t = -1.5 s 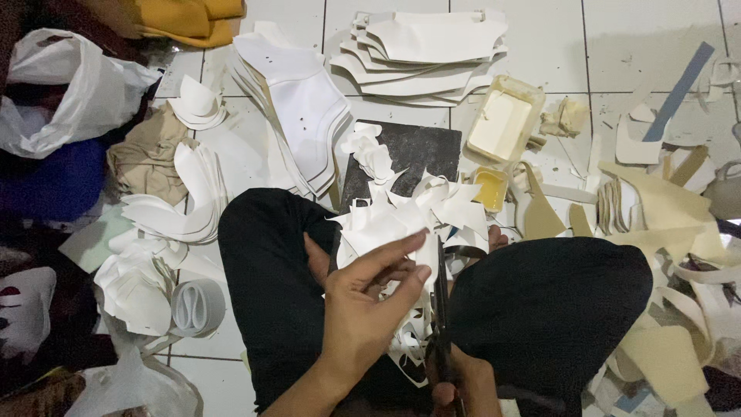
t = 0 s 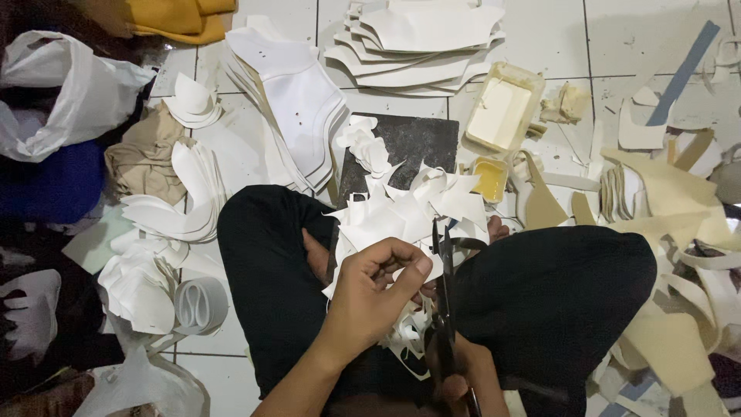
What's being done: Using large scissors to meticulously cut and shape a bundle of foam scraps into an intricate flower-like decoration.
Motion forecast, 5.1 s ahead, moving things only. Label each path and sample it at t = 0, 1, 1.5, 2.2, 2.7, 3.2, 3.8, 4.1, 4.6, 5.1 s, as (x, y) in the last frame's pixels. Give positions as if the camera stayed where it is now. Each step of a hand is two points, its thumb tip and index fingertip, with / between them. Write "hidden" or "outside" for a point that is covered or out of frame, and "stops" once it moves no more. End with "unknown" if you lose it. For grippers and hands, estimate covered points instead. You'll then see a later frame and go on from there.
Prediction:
large black scissors: (446, 324) (444, 325) (453, 323) (492, 316) (490, 284) (492, 259) (444, 333) (444, 340) (447, 334) (448, 326)
small rounded white foam piece: (426, 269) (416, 270) (383, 238) hidden hidden hidden hidden hidden hidden hidden
white foam scrap: hidden hidden hidden (381, 230) (373, 261) (412, 293) (423, 208) (460, 236) (458, 233) (454, 226)
left hand: (426, 265)/(424, 275) (429, 274)/(426, 274) (396, 252)/(388, 244) (388, 243)/(369, 220) (376, 237)/(382, 234) (411, 281)/(413, 237) (393, 260)/(383, 225) (423, 288)/(420, 255) (424, 284)/(420, 249) (423, 280)/(417, 242)
right hand: (442, 347)/(440, 377) (441, 359)/(445, 374) (471, 370)/(448, 373) (498, 337)/(470, 359) (469, 318)/(464, 328) (429, 295)/(461, 298) (436, 347)/(420, 334) (443, 379)/(421, 362) (440, 374)/(432, 366) (439, 367)/(436, 367)

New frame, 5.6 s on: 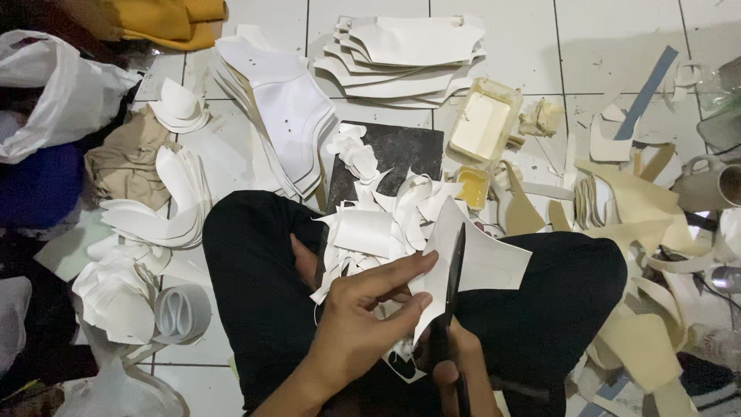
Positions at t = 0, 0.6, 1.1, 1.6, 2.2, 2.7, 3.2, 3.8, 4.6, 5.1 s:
large black scissors: (446, 322) (443, 325) (439, 325) (436, 326) (435, 326) (435, 329) (433, 330) (431, 330) (430, 324) (433, 322)
white foam scrap: (457, 262) (455, 267) (423, 269) (405, 251) (398, 271) (391, 268) (415, 243) (414, 253) (416, 256) (414, 261)
left hand: (426, 304)/(431, 262) (430, 286)/(407, 303) (416, 282)/(407, 288) (409, 265)/(407, 249) (412, 279)/(411, 275) (407, 279)/(399, 263) (424, 282)/(410, 273) (411, 282)/(406, 255) (418, 293)/(416, 261) (413, 285)/(405, 255)
right hand: (446, 365)/(420, 352) (422, 348)/(418, 364) (426, 365)/(425, 363) (450, 374)/(415, 366) (437, 341)/(433, 352) (439, 355)/(440, 378) unknown

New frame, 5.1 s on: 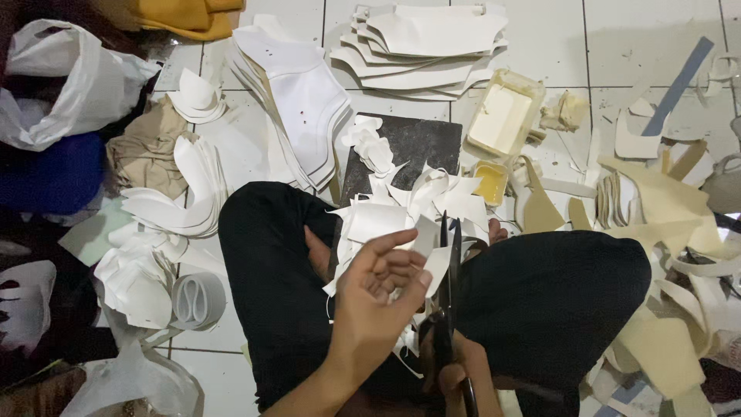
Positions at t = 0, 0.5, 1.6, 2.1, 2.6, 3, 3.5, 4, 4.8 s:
large black scissors: (446, 320) hidden (438, 322) (437, 318) (473, 312) (489, 305) (529, 260) (425, 331) (435, 319)
white foam scrap: (431, 257) (432, 268) (407, 262) (367, 212) hidden hidden hidden hidden hidden
white foam scrap: hidden hidden hidden (404, 265) (404, 265) (414, 271) (447, 290) (420, 214) (436, 259)
left hand: (429, 282)/(422, 251) (434, 278)/(427, 282) (415, 270)/(411, 270) (375, 216)/(368, 226) (384, 202)/(367, 206) (407, 286)/(400, 270) (419, 294)/(424, 254) (406, 250)/(400, 226) (415, 271)/(407, 247)

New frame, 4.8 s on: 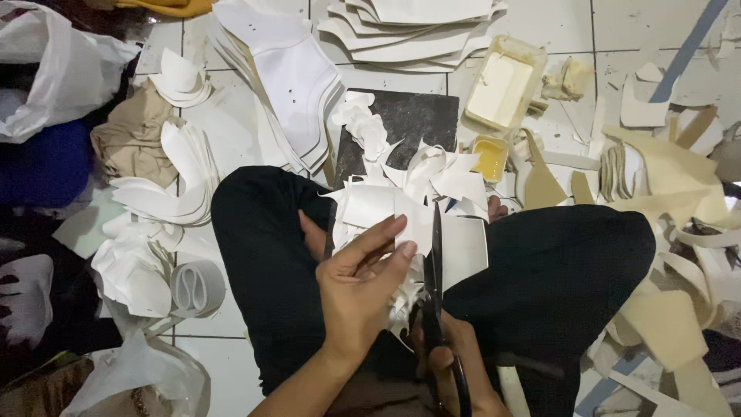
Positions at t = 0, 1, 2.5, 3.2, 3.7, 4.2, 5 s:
large black scissors: (433, 301) (419, 299) (435, 309) (441, 309) (444, 306) (447, 310) (439, 302)
white foam scrap: (431, 241) (383, 225) (406, 262) (405, 276) (408, 277) (405, 275) (400, 225)
left hand: (410, 254)/(401, 229) (376, 239)/(372, 217) (414, 274)/(413, 252) (413, 282)/(422, 263) (417, 288)/(428, 274) (406, 283)/(424, 272) (418, 265)/(416, 247)
right hand: (449, 352)/(420, 352) (421, 329)/(413, 338) (423, 348)/(423, 350) (442, 322)/(431, 303) (453, 330)/(459, 310) (446, 338)/(437, 327) (430, 327)/(424, 339)

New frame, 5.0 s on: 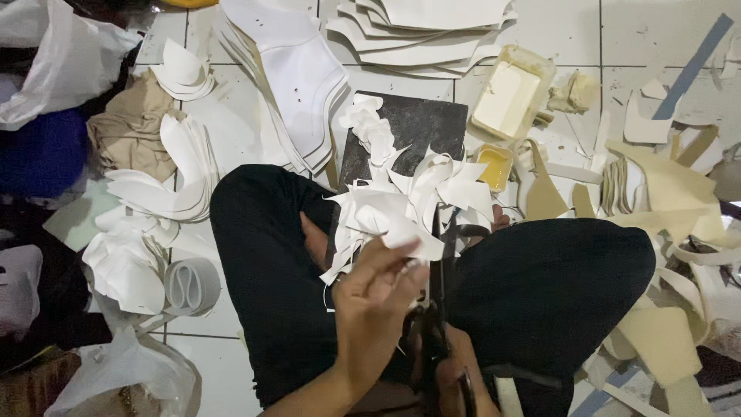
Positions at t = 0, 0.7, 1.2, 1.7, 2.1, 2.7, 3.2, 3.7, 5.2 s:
large black scissors: (437, 310) (433, 311) (432, 319) (436, 320) (435, 316) (438, 313) (435, 309) (436, 313) (472, 305)
white foam scrap: (411, 239) (409, 246) (419, 230) (421, 238) (420, 242) (426, 270) (421, 275) (413, 267) (366, 148)
left hand: (427, 281)/(425, 261) (415, 269)/(404, 247) (412, 267)/(403, 245) (415, 268)/(411, 246) (414, 270)/(410, 241) (428, 278)/(408, 257) (427, 271)/(420, 282) (420, 265)/(418, 274) (367, 160)/(367, 148)
right hand: (426, 335)/(420, 347) (419, 346)/(418, 354) (429, 355)/(430, 358) (432, 342)/(429, 360) (428, 351)/(430, 374) (435, 334)/(429, 355) (439, 357)/(412, 349) (437, 344)/(437, 362) (475, 352)/(471, 344)

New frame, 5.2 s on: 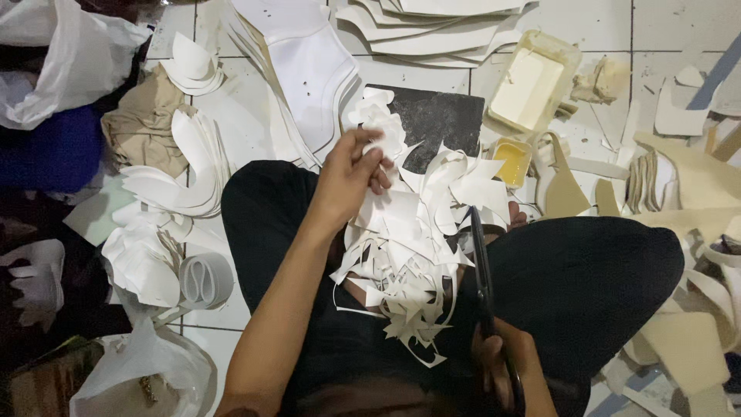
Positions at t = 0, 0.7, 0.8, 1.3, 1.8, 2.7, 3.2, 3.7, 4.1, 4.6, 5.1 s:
large black scissors: (486, 303) (490, 315) (501, 305) (572, 283) (467, 326) (440, 338) (447, 321) (449, 308) stops
white foam scrap: hidden (400, 244) (395, 258) (456, 282) (391, 205) (427, 263) (438, 261) (429, 254) (444, 287) (433, 279) (426, 263)
left hand: (379, 159)/(379, 145) (408, 248)/(402, 244) (399, 250)/(402, 254) (426, 308)/(424, 294) (386, 235)/(375, 206) (425, 298)/(418, 260) (433, 291)/(428, 255) (435, 287)/(430, 252) (443, 318)/(445, 284) (425, 310)/(438, 282) (414, 280)/(406, 257)
right hand: (488, 351)/(484, 342) (485, 339)/(475, 348) (495, 334)/(482, 340) (477, 291)/(507, 304) (459, 356)/(451, 356) (438, 398)/(418, 360) (449, 376)/(430, 358) (444, 349)/(435, 341) (444, 337)/(441, 312) (457, 314)/(455, 350) (454, 348)/(448, 349)

